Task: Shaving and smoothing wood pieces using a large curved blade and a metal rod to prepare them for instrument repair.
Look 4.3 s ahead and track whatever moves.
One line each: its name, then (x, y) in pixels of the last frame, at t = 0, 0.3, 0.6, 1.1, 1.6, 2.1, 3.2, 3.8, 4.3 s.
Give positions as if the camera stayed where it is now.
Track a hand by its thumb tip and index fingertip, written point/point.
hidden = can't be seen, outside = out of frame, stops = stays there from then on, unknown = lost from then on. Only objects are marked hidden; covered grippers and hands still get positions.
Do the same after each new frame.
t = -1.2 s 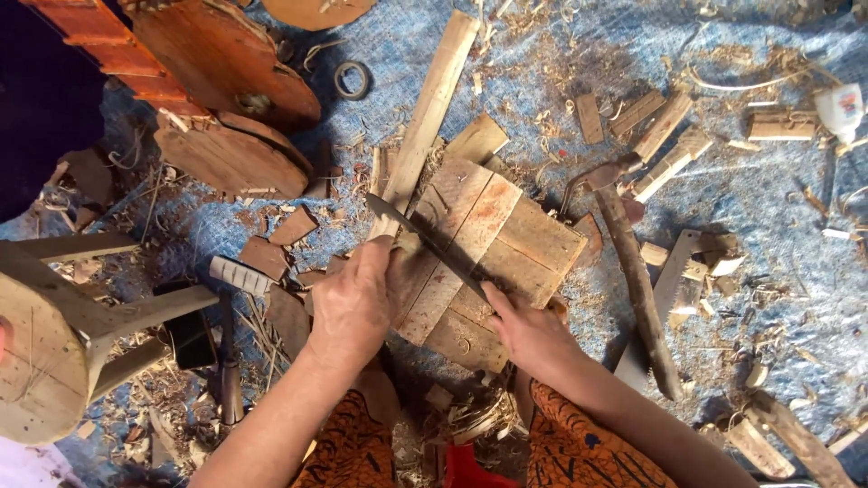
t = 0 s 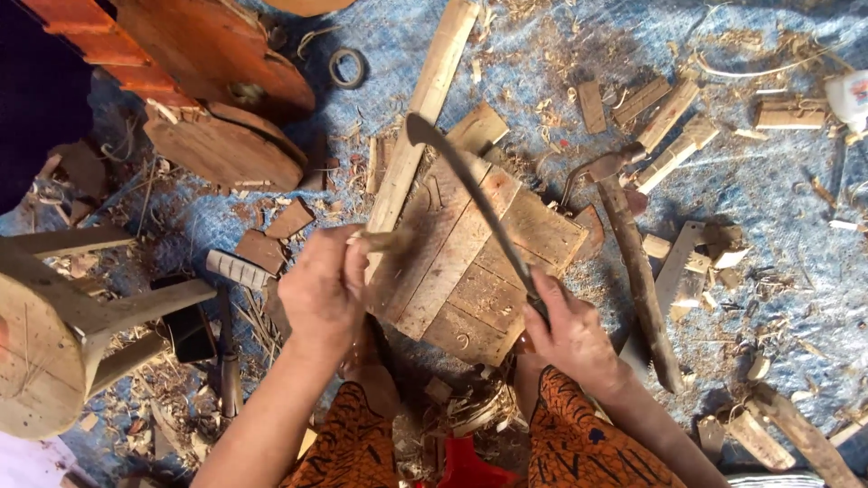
large curved blade: (477, 198) (431, 202) (426, 235) (432, 239) (430, 239) (417, 223) (442, 220) (436, 213) (433, 212)
small thin wood piece: (380, 241) (391, 247) (394, 241) (387, 248) (382, 250) (396, 252) (389, 260) (388, 254) (382, 256)
left hand: (376, 238)/(365, 230) (386, 251)/(378, 244) (391, 248)/(382, 247) (382, 252)/(373, 249) (378, 252)/(365, 254) (393, 261)/(383, 263) (387, 257)/(378, 269) (390, 265)/(378, 271) (379, 268)/(371, 283)
right hand: (523, 306)/(526, 268) (505, 305)/(503, 268) (503, 318)/(486, 273) (495, 313)/(480, 270) (502, 313)/(484, 268) (492, 303)/(472, 253) (511, 314)/(508, 281) (513, 323)/(508, 285) (507, 317)/(500, 280)

